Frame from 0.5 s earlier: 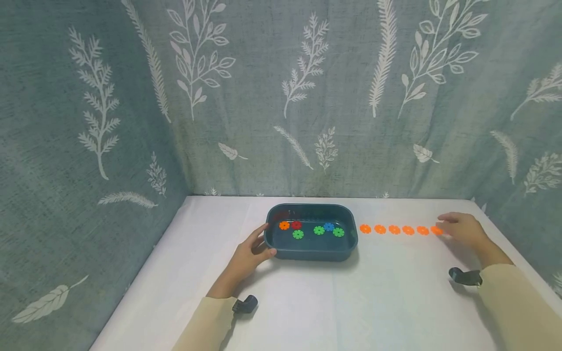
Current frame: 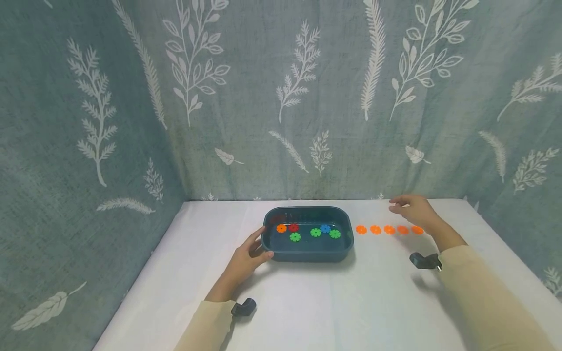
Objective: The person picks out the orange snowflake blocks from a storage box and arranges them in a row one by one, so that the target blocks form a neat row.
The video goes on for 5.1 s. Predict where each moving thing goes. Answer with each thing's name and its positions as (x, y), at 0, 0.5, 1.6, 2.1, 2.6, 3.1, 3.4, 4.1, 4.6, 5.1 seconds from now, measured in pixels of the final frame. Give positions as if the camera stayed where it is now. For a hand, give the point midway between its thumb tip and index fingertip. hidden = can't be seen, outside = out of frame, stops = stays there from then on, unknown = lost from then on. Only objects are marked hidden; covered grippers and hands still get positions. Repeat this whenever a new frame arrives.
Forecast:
orange snowflake block: (282, 228) (282, 228) (282, 228) (282, 228) (285, 233) (285, 233) (286, 233) (283, 231) (298, 228) (328, 223)
right hand: (381, 204) (338, 200) (275, 221) (277, 232) (278, 233) (278, 233) (279, 232) (276, 229) (291, 227) (320, 221)

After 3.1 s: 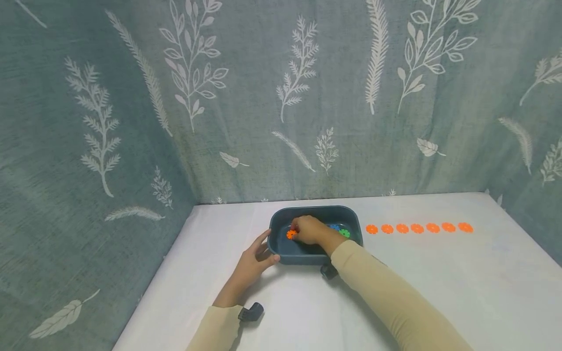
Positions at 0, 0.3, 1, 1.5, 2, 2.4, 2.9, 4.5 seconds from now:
orange snowflake block: (292, 234) (292, 234) (289, 233) (303, 230) (334, 224) (355, 220) (391, 215) hidden
right hand: (285, 234) (285, 234) (282, 230) (297, 228) (326, 222) (348, 218) (383, 215) unknown

